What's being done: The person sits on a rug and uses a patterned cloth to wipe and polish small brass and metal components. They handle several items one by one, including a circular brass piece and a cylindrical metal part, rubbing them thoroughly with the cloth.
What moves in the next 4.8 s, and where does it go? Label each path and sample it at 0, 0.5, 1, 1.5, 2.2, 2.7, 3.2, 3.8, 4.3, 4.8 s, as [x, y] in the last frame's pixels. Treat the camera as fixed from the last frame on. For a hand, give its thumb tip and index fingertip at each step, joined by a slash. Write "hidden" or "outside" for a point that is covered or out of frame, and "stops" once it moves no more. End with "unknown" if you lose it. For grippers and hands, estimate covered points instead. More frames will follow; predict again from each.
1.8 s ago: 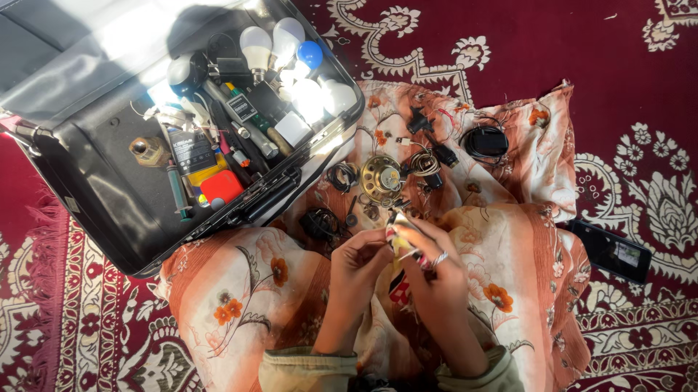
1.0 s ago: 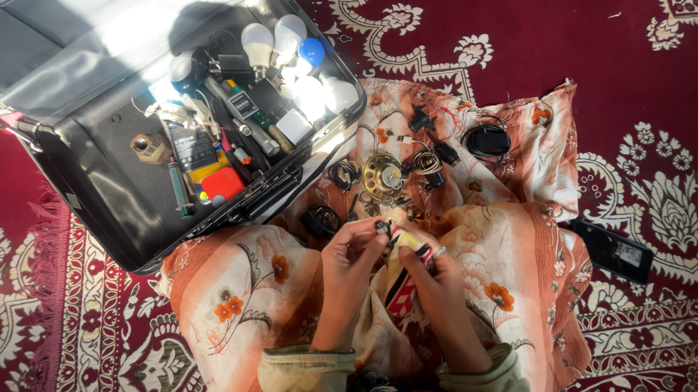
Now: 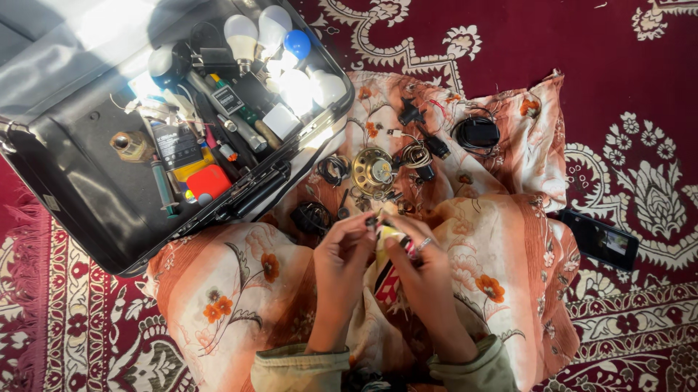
red, yellow and black patterned cloth: [392, 253] [386, 246] [381, 251] [390, 250] [387, 251] [396, 247] [380, 241] [380, 240] [385, 256] [388, 252]
left hand: [372, 234]/[371, 215] [370, 238]/[372, 219] [361, 228]/[361, 209] [371, 237]/[368, 215] [369, 233]/[370, 216] [368, 234]/[371, 215] [366, 240]/[364, 228] [372, 246]/[370, 229] [368, 236]/[370, 222] [368, 236]/[371, 221]
right hand: [389, 241]/[386, 216] [386, 254]/[380, 226] [384, 263]/[376, 233] [392, 254]/[388, 225] [384, 247]/[385, 222] [397, 242]/[395, 218] [396, 264]/[376, 231] [396, 262]/[376, 233] [376, 258]/[384, 226] [377, 264]/[386, 228]

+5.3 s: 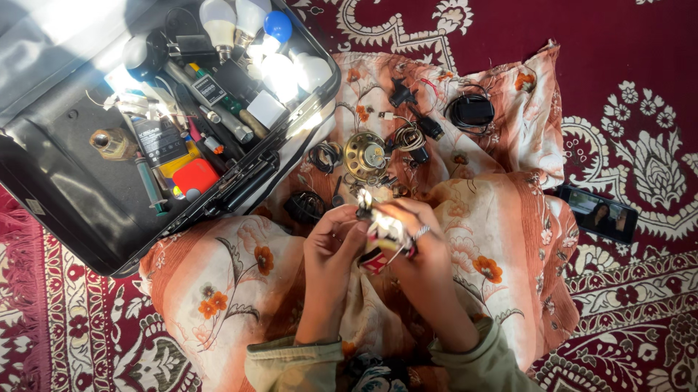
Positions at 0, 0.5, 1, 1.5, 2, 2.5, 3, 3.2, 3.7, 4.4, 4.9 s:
red, yellow and black patterned cloth: [385, 240] [372, 238] [391, 235] [387, 233] [383, 237] [388, 233] [393, 236] [399, 239] [384, 232] [377, 234] [391, 231]
left hand: [362, 225]/[361, 211] [350, 221]/[355, 208] [371, 226]/[374, 211] [362, 224]/[366, 214] [358, 222]/[362, 214] [357, 224]/[358, 206] [355, 224]/[361, 208] [338, 218]/[342, 200] [365, 227]/[363, 209] [363, 226]/[363, 209] [369, 229]/[373, 216]
right hand: [388, 246]/[383, 209] [369, 245]/[370, 213] [387, 224]/[381, 210] [377, 232]/[386, 210] [368, 237]/[382, 214] [378, 229]/[384, 214] [390, 222]/[385, 213] [399, 219]/[395, 208] [380, 234]/[377, 210] [381, 246]/[375, 213] [391, 230]/[385, 204]

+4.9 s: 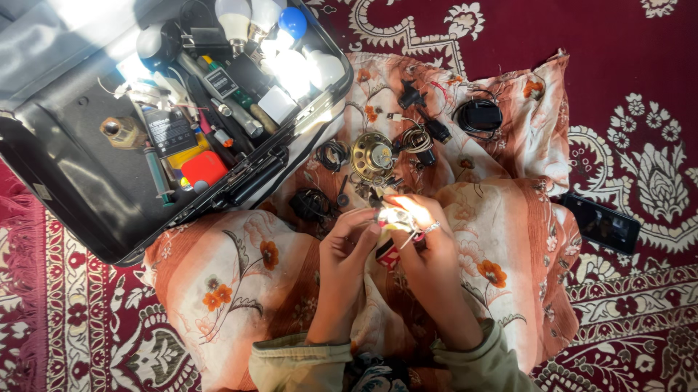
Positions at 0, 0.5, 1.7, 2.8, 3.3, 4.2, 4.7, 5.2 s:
small dark cylindrical metal part: [376, 209] [368, 206] [366, 210] [363, 222] [377, 214] [377, 223] [378, 212] [384, 214]
left hand: [374, 229]/[378, 216] [370, 227]/[374, 211] [366, 224]/[374, 211] [367, 241]/[365, 235] [382, 236]/[382, 222] [369, 223]/[374, 209] [373, 221]/[375, 209] [381, 227]/[380, 209]
right hand: [397, 230]/[391, 204] [389, 236]/[385, 206] [386, 236]/[386, 212] [398, 247]/[384, 216] [401, 239]/[396, 216] [391, 225]/[387, 212] [383, 230]/[390, 203] [398, 222]/[401, 207]

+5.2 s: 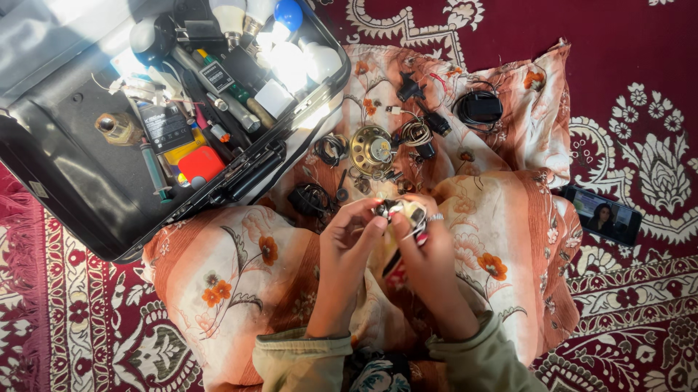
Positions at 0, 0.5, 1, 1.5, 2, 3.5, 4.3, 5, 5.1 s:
red, yellow and black patterned cloth: [405, 234] [408, 240] [407, 238] [414, 242] [404, 241] [401, 238] [401, 236] [420, 198] [423, 197]
small dark cylindrical metal part: [383, 209] [386, 215] [383, 211] [373, 207] [359, 204] [192, 121] hidden hidden hidden
left hand: [380, 222]/[379, 205] [380, 223]/[380, 206] [380, 222]/[379, 205] [364, 213]/[362, 196] [360, 213]/[356, 195] [217, 145]/[204, 126] [217, 110]/[209, 104] [342, 141]/[344, 128] [349, 147]/[349, 128]
right hand: [397, 217]/[400, 202] [403, 215]/[397, 211] [402, 213]/[393, 209] [417, 211]/[413, 210] [401, 221]/[398, 206] [391, 228]/[392, 210] [393, 234]/[394, 215] [416, 195]/[428, 170] [421, 190]/[434, 165]

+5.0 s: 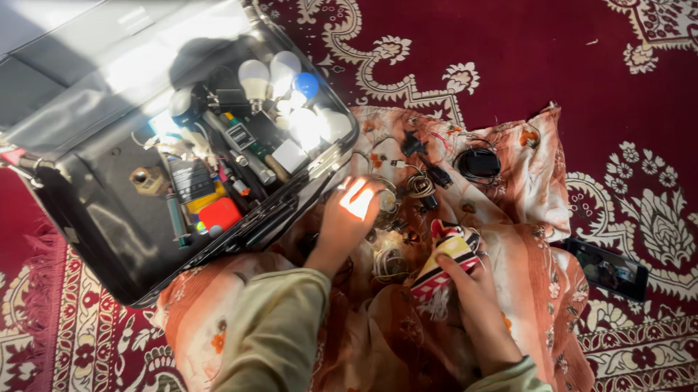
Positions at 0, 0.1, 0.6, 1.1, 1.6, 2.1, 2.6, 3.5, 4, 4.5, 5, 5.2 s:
red, yellow and black patterned cloth: [447, 261] [451, 260] [450, 265] [455, 267] [443, 280] [449, 274] [435, 307] [414, 278] [396, 275] [409, 292] [406, 283] [412, 292]
round brass speaker-like piece: [384, 200] [384, 200] [413, 204] [414, 218] [392, 247] [379, 246] [388, 275] [360, 249] [367, 250] [365, 236] [369, 246] [370, 247]
left hand: [377, 196]/[381, 185] [383, 201]/[386, 184] [410, 210]/[390, 186] [400, 211]/[398, 212] [363, 234]/[370, 235] [351, 241]/[358, 241] [358, 249]/[369, 245] [324, 235]/[346, 231] [336, 238]/[350, 238] [335, 233]/[342, 232] [348, 239]/[354, 245] [347, 240]/[351, 243]
right hand: [443, 258]/[458, 234] [449, 253]/[465, 230] [456, 244]/[449, 237] [462, 243]/[453, 239] [439, 245]/[429, 226] [464, 236]/[452, 213] [414, 274]/[400, 256] [413, 243]/[412, 234] [378, 274]/[390, 245] [406, 257]/[404, 261] [396, 252]/[403, 247] [405, 257]/[406, 258]

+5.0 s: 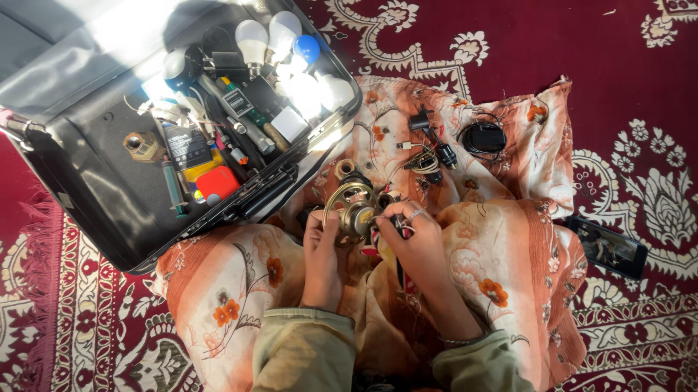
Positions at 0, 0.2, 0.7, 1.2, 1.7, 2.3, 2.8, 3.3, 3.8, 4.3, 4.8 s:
red, yellow and black patterned cloth: [393, 248] [399, 257] [408, 260] [421, 257] [423, 257] [422, 253] [368, 237] [375, 222] [392, 217] [412, 220] [403, 226]
round brass speaker-like piece: [354, 212] [356, 213] [371, 213] [339, 204] [355, 209] [376, 227] [354, 219] [361, 219] [373, 222] stops
left hand: [331, 213]/[337, 218] [330, 214]/[334, 217] [342, 210]/[347, 213] [305, 209]/[316, 198] [332, 216]/[344, 198] [352, 231]/[364, 232] [358, 238]/[369, 234] [363, 238]/[372, 234] [362, 239]/[372, 229] [353, 242]/[366, 231] [375, 248]/[380, 222]
right hand: [380, 219]/[386, 214] [389, 224]/[390, 225] [415, 221]/[412, 224] [430, 209]/[420, 201] [413, 212]/[409, 194] [419, 207]/[405, 200] [374, 252]/[372, 217] [391, 225]/[389, 195] [397, 222]/[392, 198] [422, 226]/[406, 222] [386, 240]/[399, 212]

